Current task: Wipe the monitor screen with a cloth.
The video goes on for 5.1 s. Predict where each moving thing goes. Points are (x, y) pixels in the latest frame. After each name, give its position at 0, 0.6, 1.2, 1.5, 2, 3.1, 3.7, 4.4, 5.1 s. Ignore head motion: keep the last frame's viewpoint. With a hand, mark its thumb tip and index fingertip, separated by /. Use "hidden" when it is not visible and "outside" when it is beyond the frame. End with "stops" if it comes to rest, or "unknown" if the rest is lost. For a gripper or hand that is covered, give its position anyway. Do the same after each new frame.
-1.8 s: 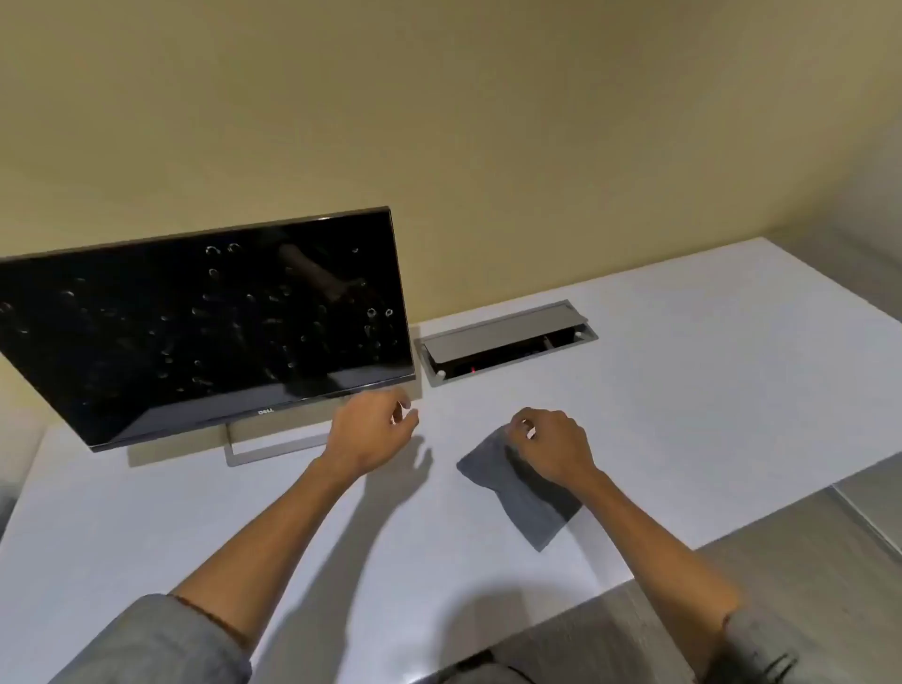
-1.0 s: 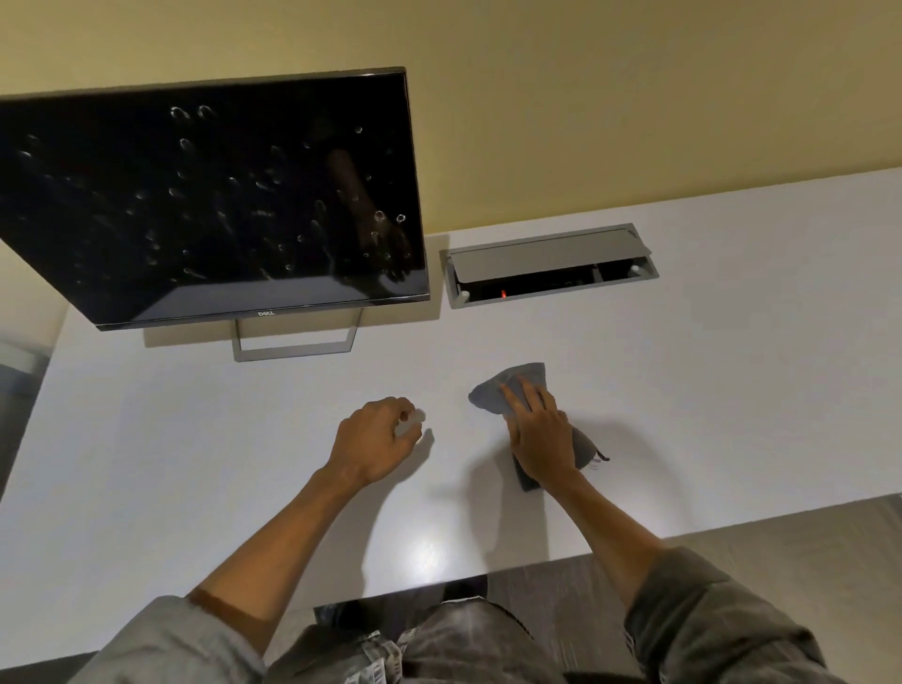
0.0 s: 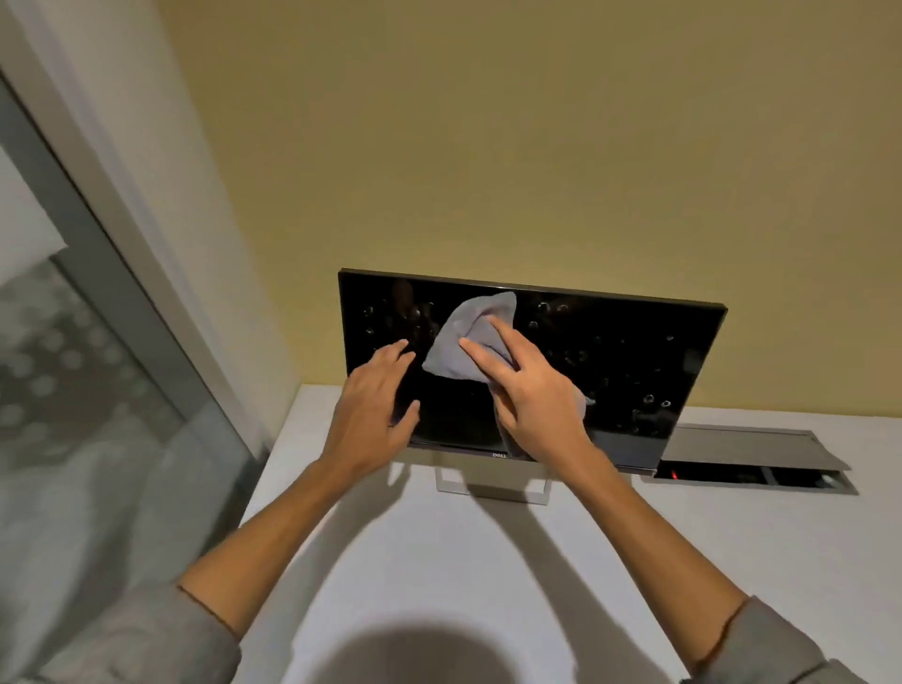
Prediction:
grey cleaning cloth: (486, 360) (395, 292) (408, 401) (416, 315) (471, 419) (572, 368) (602, 437) (674, 377) (675, 388)
left hand: (417, 401)/(411, 355) (325, 324)/(347, 265) (328, 334)/(354, 271) (352, 326)/(371, 269) (395, 343)/(420, 277) (480, 352)/(503, 279) (517, 358)/(543, 285) (534, 359)/(560, 287) (517, 353)/(538, 277)
right hand: (490, 378)/(473, 336) (388, 334)/(350, 300) (416, 425)/(378, 409) (422, 346)/(386, 306) (485, 430)/(440, 416) (583, 377)/(539, 353) (627, 453)/(576, 427) (675, 399)/(647, 362) (692, 412)/(676, 361)

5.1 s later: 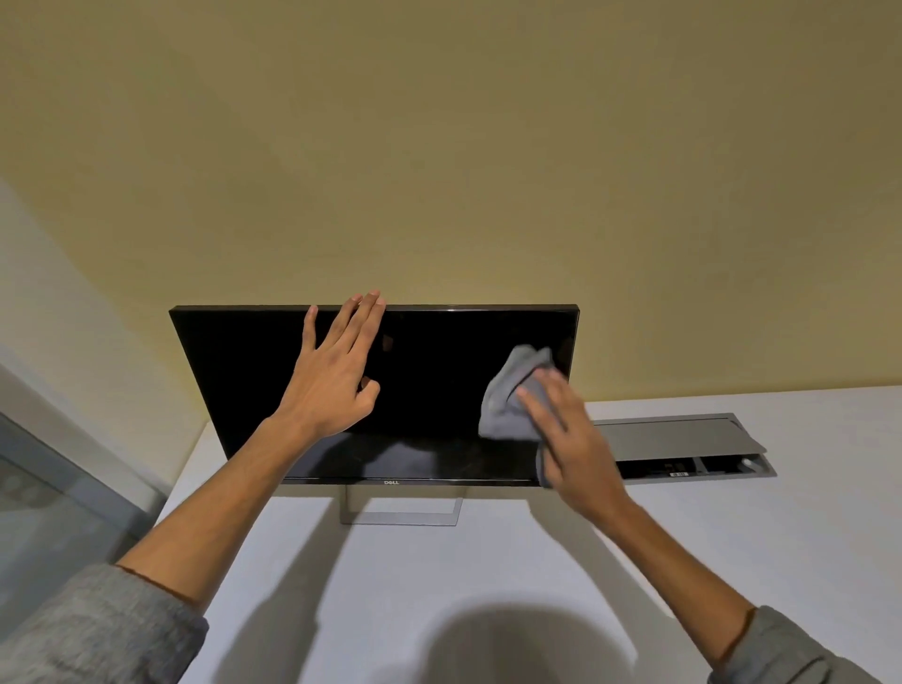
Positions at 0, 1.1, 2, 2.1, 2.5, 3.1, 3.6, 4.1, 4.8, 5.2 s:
grey cleaning cloth: (521, 406) (367, 337) (223, 327) (232, 324) (317, 328) (490, 327) (578, 327) (525, 329) (292, 329) (231, 326)
left hand: (369, 381)/(376, 298) (212, 392)/(203, 312) (167, 391)/(154, 312) (174, 390)/(163, 311) (228, 383)/(228, 305) (341, 376)/(338, 297) (388, 374)/(386, 295) (346, 386)/(345, 308) (214, 397)/(209, 317) (190, 390)/(168, 316)
right hand: (555, 426)/(532, 373) (369, 347)/(349, 297) (216, 338)/(194, 300) (228, 336)/(204, 297) (322, 336)/(293, 293) (498, 344)/(473, 296) (584, 347)/(562, 297) (531, 346)/(510, 293) (288, 341)/(260, 290) (214, 331)/(193, 290)

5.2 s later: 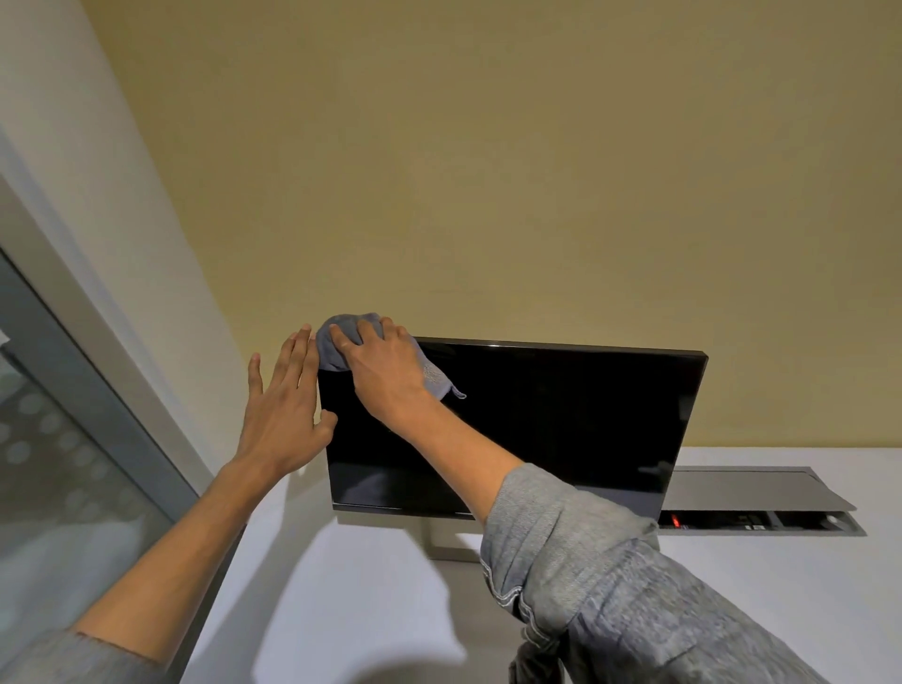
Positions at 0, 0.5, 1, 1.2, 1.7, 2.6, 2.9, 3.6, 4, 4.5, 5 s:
grey cleaning cloth: (369, 354) (454, 361) (615, 367) (662, 371) (727, 417) (692, 462) (676, 518) (669, 593) (672, 588) (705, 512) (715, 434)
left hand: (326, 413)/(312, 341) (385, 416)/(381, 338) (496, 409)/(498, 332) (521, 408)/(524, 330) (553, 408)/(570, 330) (562, 423)/(580, 340) stops
right hand: (355, 357)/(338, 318) (454, 364)/(433, 324) (623, 383)/(602, 336) (664, 391)/(651, 342) (742, 382)/(737, 368) (697, 421)/(685, 403) (680, 476)/(673, 457) (665, 551)/(659, 531) (668, 542)/(662, 521) (695, 455)/(690, 471) (714, 386)/(728, 338)

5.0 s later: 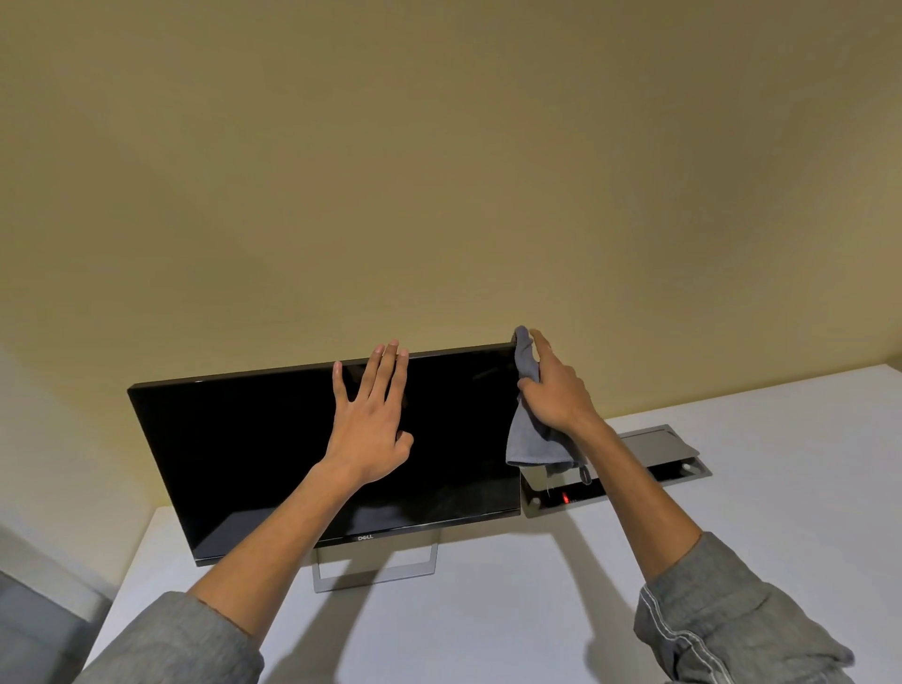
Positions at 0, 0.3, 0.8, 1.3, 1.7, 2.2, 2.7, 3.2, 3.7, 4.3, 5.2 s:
grey cleaning cloth: (531, 413) (527, 411) (527, 437) (533, 512) (532, 552) (551, 574) (507, 535) (434, 552) (302, 552) (38, 489) (125, 466)
left hand: (404, 433)/(396, 351) (405, 433)/(397, 351) (405, 431)/(398, 351) (409, 432)/(399, 352) (408, 432)/(399, 351) (402, 436)/(397, 357) (463, 534)/(460, 545) (400, 511)/(422, 510) (280, 521)/(276, 517) (41, 464)/(47, 471) (121, 473)/(131, 477)
right hand: (523, 371)/(531, 325) (525, 365)/(518, 324) (523, 395)/(524, 363) (519, 471)/(520, 445) (520, 511)/(523, 481) (538, 531)/(541, 505) (510, 499)/(503, 501) (443, 506)/(425, 514) (329, 494)/(337, 473) (221, 409)/(249, 355) (224, 412)/(253, 361)

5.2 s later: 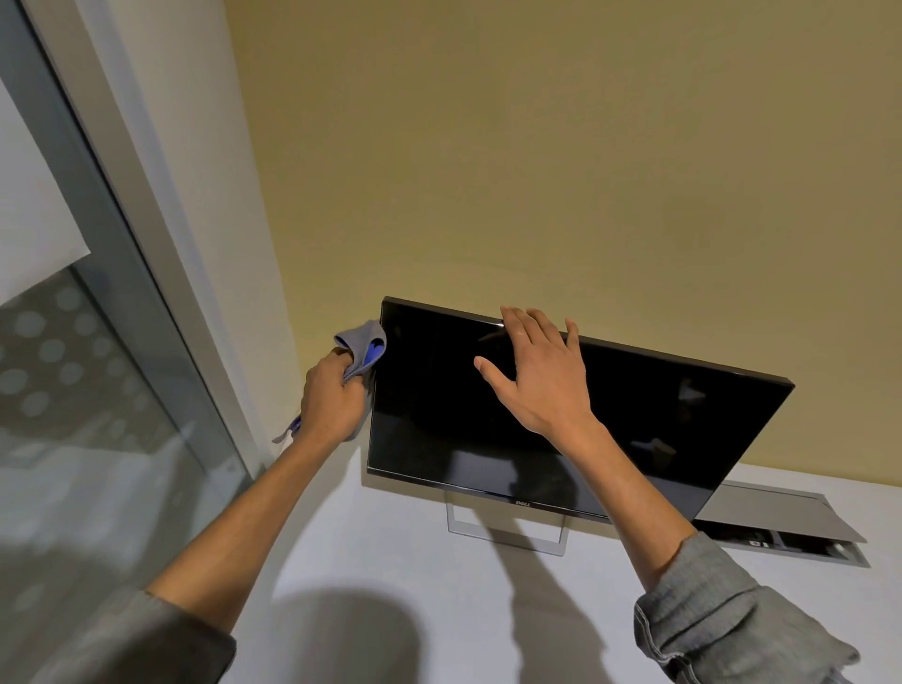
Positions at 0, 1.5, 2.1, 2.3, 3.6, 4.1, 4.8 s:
grey cleaning cloth: (355, 367) (349, 451) (360, 345) (366, 339) (353, 488) (353, 497) (430, 557)
left hand: (352, 373)/(358, 379) (362, 435)/(371, 449) (370, 337)/(379, 349) (371, 327)/(381, 342) (362, 474)/(361, 479) (352, 482)/(355, 497) (411, 522)/(417, 508)
right hand: (481, 352)/(508, 307) (482, 350)/(509, 307) (482, 355)/(508, 305) (483, 357)/(510, 305) (481, 358)/(508, 309) (483, 358)/(509, 307) (486, 528)/(466, 529)

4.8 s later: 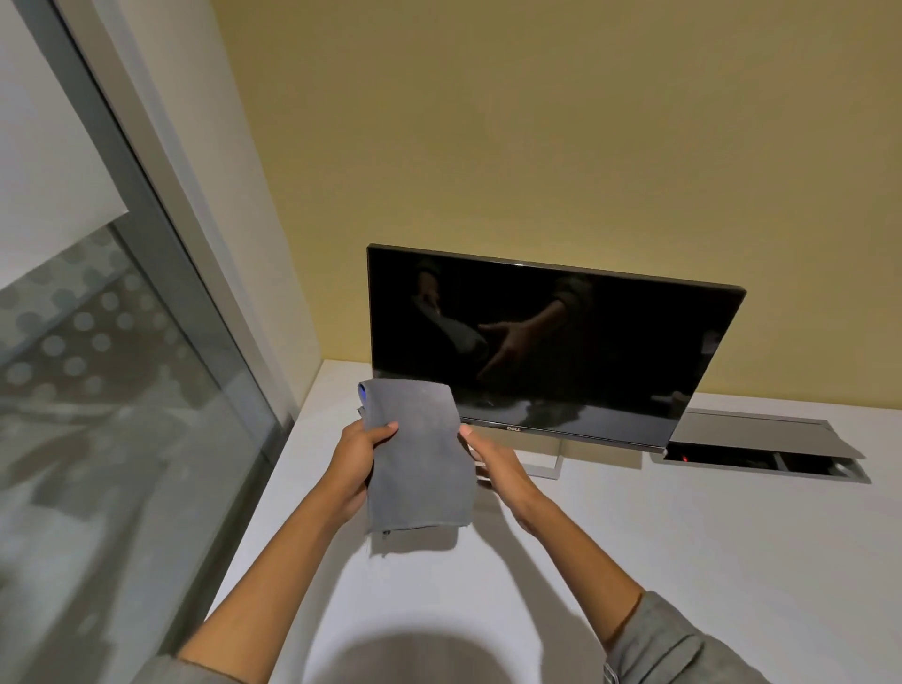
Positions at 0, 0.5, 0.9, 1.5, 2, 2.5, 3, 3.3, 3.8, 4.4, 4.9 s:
grey cleaning cloth: (417, 454) (484, 457) (498, 445) (496, 432) (495, 466) (487, 446) (484, 450) (407, 406) (398, 427) (410, 432) (439, 437)
left hand: (399, 424)/(405, 416) (467, 453)/(466, 424) (475, 437)/(480, 413) (501, 405)/(520, 402) (491, 416)/(508, 419) (478, 411)/(489, 406) (384, 406)/(368, 389) (368, 422)/(361, 388) (383, 400)/(366, 394) (377, 429)/(369, 388) (379, 430)/(368, 389)
right hand: (462, 428)/(451, 437) (508, 431)/(502, 413) (531, 420)/(521, 401) (500, 438)/(508, 384) (472, 461)/(493, 391) (481, 442)/(484, 384) (472, 429)/(492, 395) (410, 433)/(402, 385) (396, 438)/(379, 391) (408, 449)/(400, 402) (438, 452)/(430, 406)

